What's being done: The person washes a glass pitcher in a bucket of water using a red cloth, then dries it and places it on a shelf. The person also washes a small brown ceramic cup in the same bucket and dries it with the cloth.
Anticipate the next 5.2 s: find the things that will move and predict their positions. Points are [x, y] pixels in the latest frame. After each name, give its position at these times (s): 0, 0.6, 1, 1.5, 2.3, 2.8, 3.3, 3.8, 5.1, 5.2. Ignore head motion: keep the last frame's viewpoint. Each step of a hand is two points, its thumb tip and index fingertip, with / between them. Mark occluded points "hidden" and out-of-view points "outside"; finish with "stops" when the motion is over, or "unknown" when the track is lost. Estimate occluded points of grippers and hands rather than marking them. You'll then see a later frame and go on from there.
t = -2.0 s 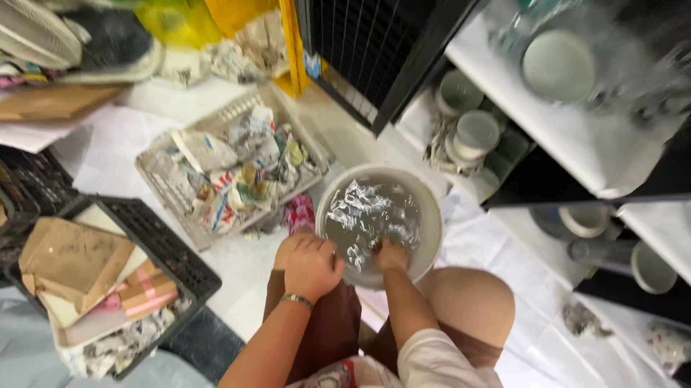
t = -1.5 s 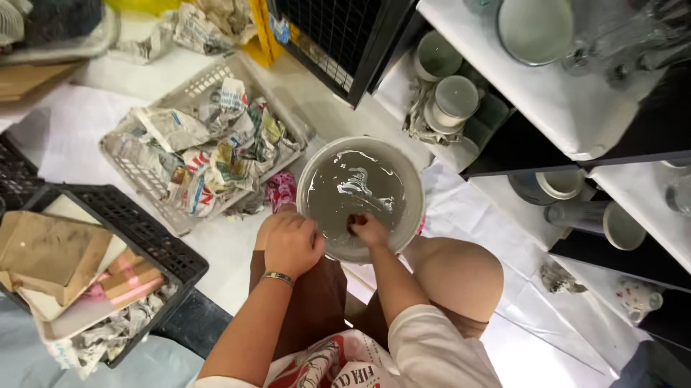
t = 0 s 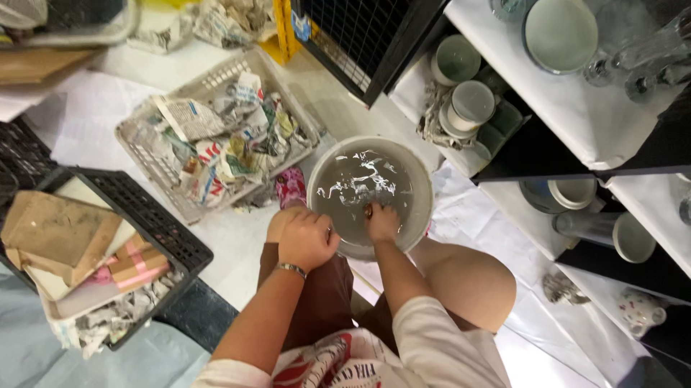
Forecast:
small brown ceramic cup: [369, 211] [353, 214] [390, 202] [401, 209] [401, 208] [401, 206] [367, 236] [356, 214] [368, 219] [363, 215]
left hand: [333, 228]/[326, 228] [331, 221]/[324, 221] [330, 225]/[321, 227] [334, 230]/[327, 229] [337, 226]/[330, 221] [340, 228]/[331, 228] [372, 244]/[367, 206] [372, 225]/[360, 203] [381, 229]/[370, 207] [378, 224]/[366, 203]
right hand: [367, 219]/[373, 204] [353, 219]/[356, 203] [392, 215]/[390, 193] [398, 219]/[403, 199] [398, 214]/[402, 199] [394, 219]/[411, 196] [372, 251]/[370, 223] [409, 232]/[409, 214] outside outside

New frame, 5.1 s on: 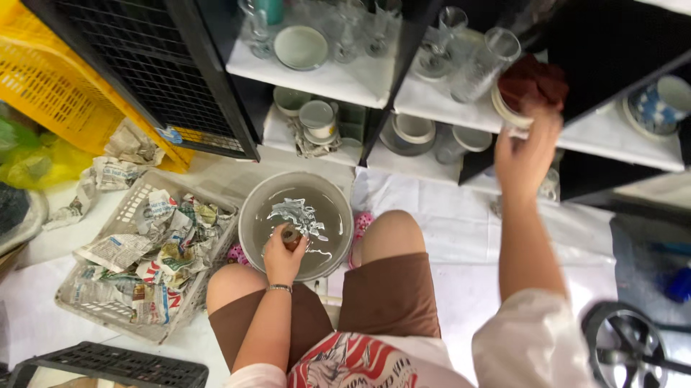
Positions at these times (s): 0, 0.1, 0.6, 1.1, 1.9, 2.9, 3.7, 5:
small brown ceramic cup: [289, 236] [283, 236] [254, 239] [261, 235] hidden hidden hidden hidden
dark red cloth: [531, 83] [522, 80] [563, 70] [459, 241] [291, 265] [311, 266] [315, 266] [320, 264]
left hand: [304, 237]/[285, 226] [298, 235]/[281, 225] [264, 229]/[250, 228] [264, 226]/[257, 226] [308, 256]/[306, 234] [309, 247]/[296, 235] [313, 248]/[293, 222] [307, 258]/[308, 245]
right hand: [507, 128]/[527, 109] [510, 101]/[543, 76] [627, 48]/[624, 67] [490, 216]/[489, 210] [285, 279]/[283, 261] [308, 266]/[308, 241] [325, 268]/[312, 237] [323, 268]/[322, 246]

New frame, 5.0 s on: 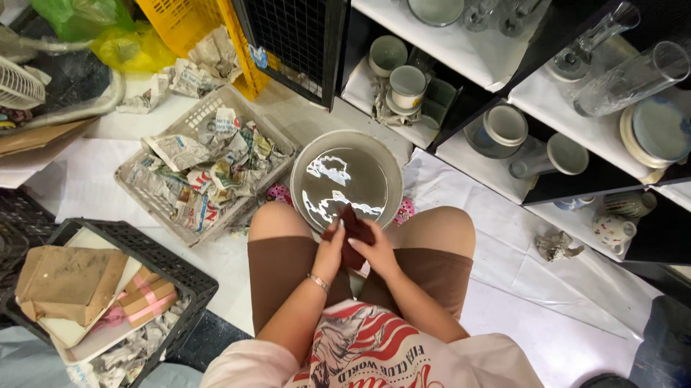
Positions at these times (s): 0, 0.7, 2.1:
left hand: [344, 225]/[348, 214] [350, 228]/[358, 227] [348, 221]/[355, 219]

